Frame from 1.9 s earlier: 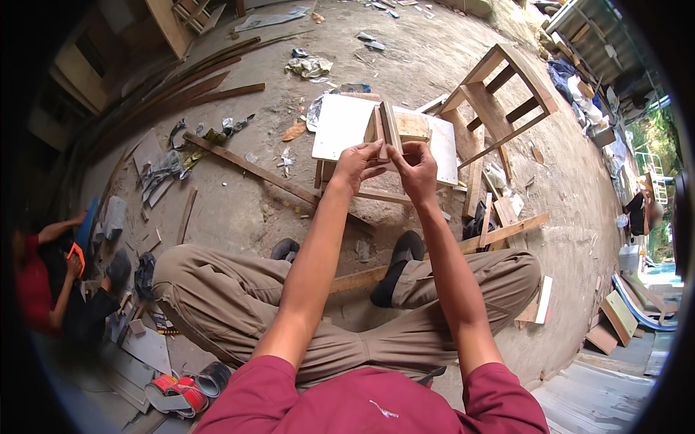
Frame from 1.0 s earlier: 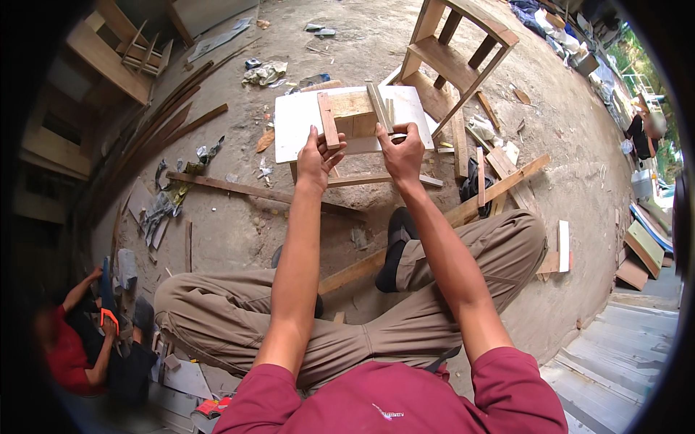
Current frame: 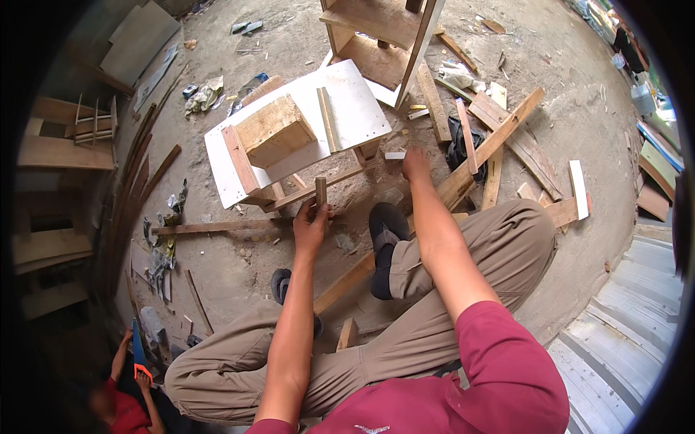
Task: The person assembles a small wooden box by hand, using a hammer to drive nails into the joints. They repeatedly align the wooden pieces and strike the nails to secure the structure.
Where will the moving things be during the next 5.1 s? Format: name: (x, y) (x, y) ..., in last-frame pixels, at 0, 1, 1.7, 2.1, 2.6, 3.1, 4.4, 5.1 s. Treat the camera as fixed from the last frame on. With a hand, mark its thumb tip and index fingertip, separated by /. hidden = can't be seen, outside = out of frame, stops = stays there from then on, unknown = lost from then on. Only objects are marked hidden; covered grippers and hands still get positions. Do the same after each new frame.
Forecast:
pinkish wooden slat: (240, 158) (240, 158) (268, 193) (266, 186) (264, 174) stops
short grey plywood strip: (321, 194) (336, 137) (318, 118) (247, 100) (250, 112) (257, 117) (331, 132) (331, 132)
small wooden box block: (275, 131) (275, 131) (282, 142) (258, 151) (254, 157) (253, 149) stops
left hand: (325, 205)/(323, 200) (333, 148)/(339, 139) (280, 166)/(257, 140) (283, 149)/(239, 145) (256, 138)/(247, 145) (240, 119)/(245, 122) (214, 125)/(211, 115) (321, 214)/(316, 211)
right hand: (410, 160)/(412, 151) (338, 136)/(341, 136) (326, 132)/(332, 116) (274, 96)/(270, 88) (259, 105)/(258, 98) (269, 116)/(262, 110) (417, 122)/(430, 114) (421, 183)/(427, 180)

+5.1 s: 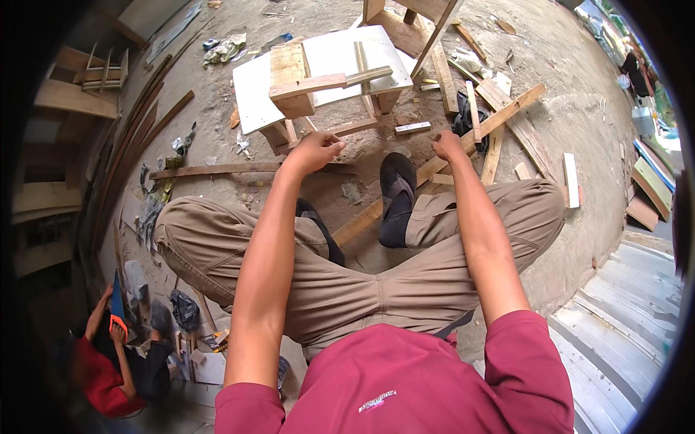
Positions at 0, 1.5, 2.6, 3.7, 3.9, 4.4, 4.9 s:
claw hammer with wooden handle: hidden (460, 179) (460, 179) (460, 179) (453, 180) (450, 179) (465, 164)
left hand: (344, 145)/(337, 146) (360, 170)/(359, 173) (356, 164)/(356, 167) (343, 155)/(341, 157) (360, 165)/(356, 165) stops
right hand: (432, 143)/(437, 142) (387, 147)/(388, 147) (384, 149)/(386, 145) (463, 180)/(465, 191) (460, 178)/(455, 191) (457, 183)/(455, 192) (469, 172)/(467, 176)

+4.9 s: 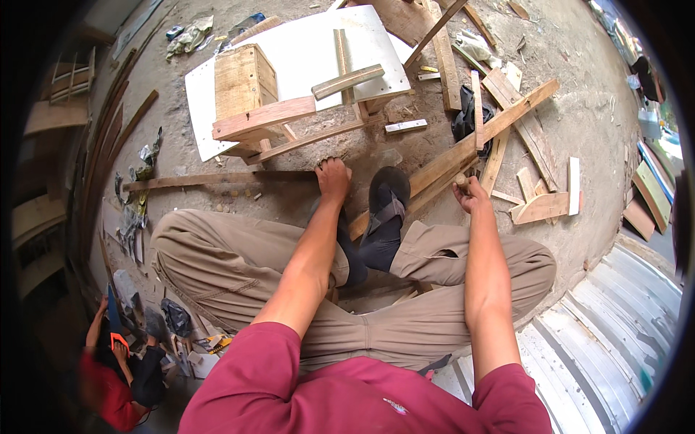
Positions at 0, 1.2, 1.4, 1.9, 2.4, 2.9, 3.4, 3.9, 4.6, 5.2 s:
short grey plywood strip: (347, 81) (347, 81) (347, 81) (347, 81) (336, 83) (286, 22) (236, 43) (233, 43) (226, 46) (226, 46)
claw hammer with wooden handle: (465, 178) (453, 37) (406, 42) (348, 11) (314, 5) stops
small metal nail: hidden (43, 246) hidden (195, 81) (237, 55) (223, 46) hidden hidden (206, 42) (223, 45)
left hand: (348, 167)/(342, 165) (61, 290)/(44, 201) unknown
right hand: (468, 175)/(464, 178) (418, 15)/(431, 38) (418, 32)/(436, 43) (372, 26)/(388, 28) (376, 85)/(354, 69) (336, 32)/(330, 21) (287, 38)/(274, 30) (290, 39)/(268, 30) (282, 39)/(264, 30) (285, 37)/(261, 32)

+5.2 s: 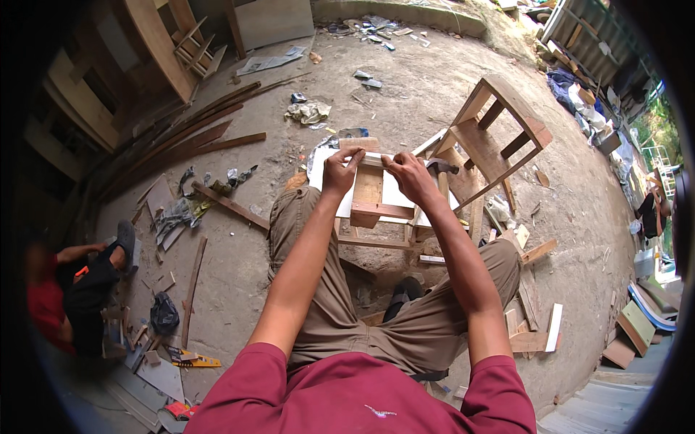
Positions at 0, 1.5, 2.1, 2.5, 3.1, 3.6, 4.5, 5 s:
short grey plywood strip: (375, 159) (385, 160) (384, 160) (394, 160) (389, 162) (387, 161) (393, 161) (393, 162)
claw hammer with wooden handle: (442, 179) (442, 179) (442, 179) (448, 183) (447, 180) (397, 148) (367, 160) (365, 160)
right hand: (397, 171)/(385, 159) (391, 167)/(396, 156) (390, 164)/(395, 155) (445, 182)/(454, 185) (446, 189)/(452, 201) (403, 170)/(406, 189) (382, 187)/(393, 194) (380, 187)/(392, 195)

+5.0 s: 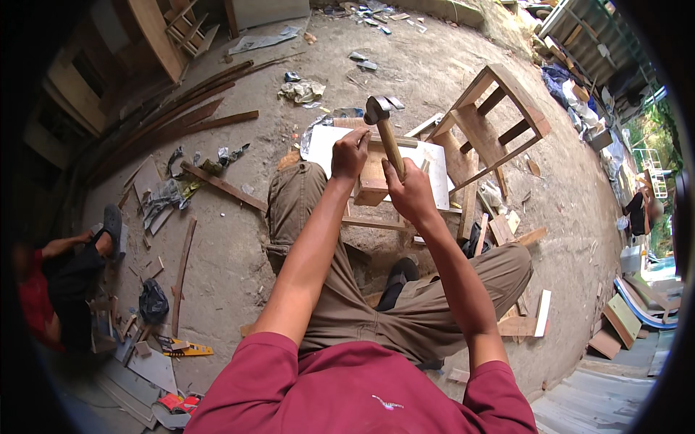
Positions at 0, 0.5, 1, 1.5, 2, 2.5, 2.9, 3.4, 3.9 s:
pinkish wooden slat: (375, 186) (375, 186) (375, 186) (375, 186) (375, 186) (375, 186) (375, 186) (375, 186) (395, 188)
short grey plywood strip: (399, 141) (398, 141) (399, 141) (398, 141) (400, 140) (403, 141) (397, 140) (410, 166) (410, 166)
claw hammer with wooden handle: (386, 133) (384, 138) (388, 133) (387, 127) (386, 125) (388, 131) (402, 125) (424, 129) (438, 153)
left hand: (369, 133)/(367, 130) (369, 132)/(366, 128) (370, 132)/(368, 131) (369, 133)/(367, 131) (370, 133)/(370, 132) (371, 135)/(370, 133) (366, 136)/(365, 132) (372, 140)/(351, 140) (376, 160)/(374, 164)
right hand: (386, 165)/(396, 174) (385, 167)/(396, 176) (386, 161)/(396, 173) (385, 159)/(395, 168) (385, 159)/(395, 169) (388, 162)/(400, 172) (392, 151)/(401, 163) (411, 148)/(412, 164) (426, 163)/(423, 181)

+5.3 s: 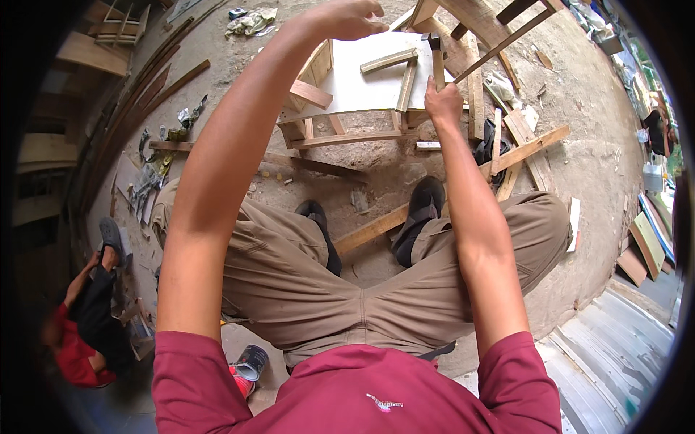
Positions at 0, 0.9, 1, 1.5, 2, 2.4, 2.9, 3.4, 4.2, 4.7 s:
claw hammer with wooden handle: (438, 63) (449, 95) (450, 92) (470, 110) (469, 172) (516, 179) (479, 162) (465, 157) (472, 143) (503, 141)
long light wooden plank: (483, 171) (483, 171) (483, 171) (427, 199) (432, 198) (479, 178) (486, 245) stops
small white-topped wooden table: (361, 78) (361, 78) (361, 78) (361, 78) (361, 78) (361, 78) (361, 78) (356, 72) (351, 110) (362, 133)
left hand: (382, 30)/(375, 19) (391, 151)/(371, 146) (374, 182)/(359, 176) (356, 229)/(347, 210) (379, 233)/(375, 216) (467, 165)/(466, 147) (353, 149)/(344, 147) (331, 97)/(332, 99) (329, 142)/(331, 143) (335, 167)/(337, 166)
right hand: (430, 78)/(441, 91) (433, 111)/(439, 122) (436, 111)/(442, 124) (452, 126)/(455, 141) (453, 178)/(455, 190) (499, 179)/(496, 187) (459, 167)/(459, 180) (446, 163)/(448, 175) (453, 149)/(453, 163) (482, 138)/(474, 152)

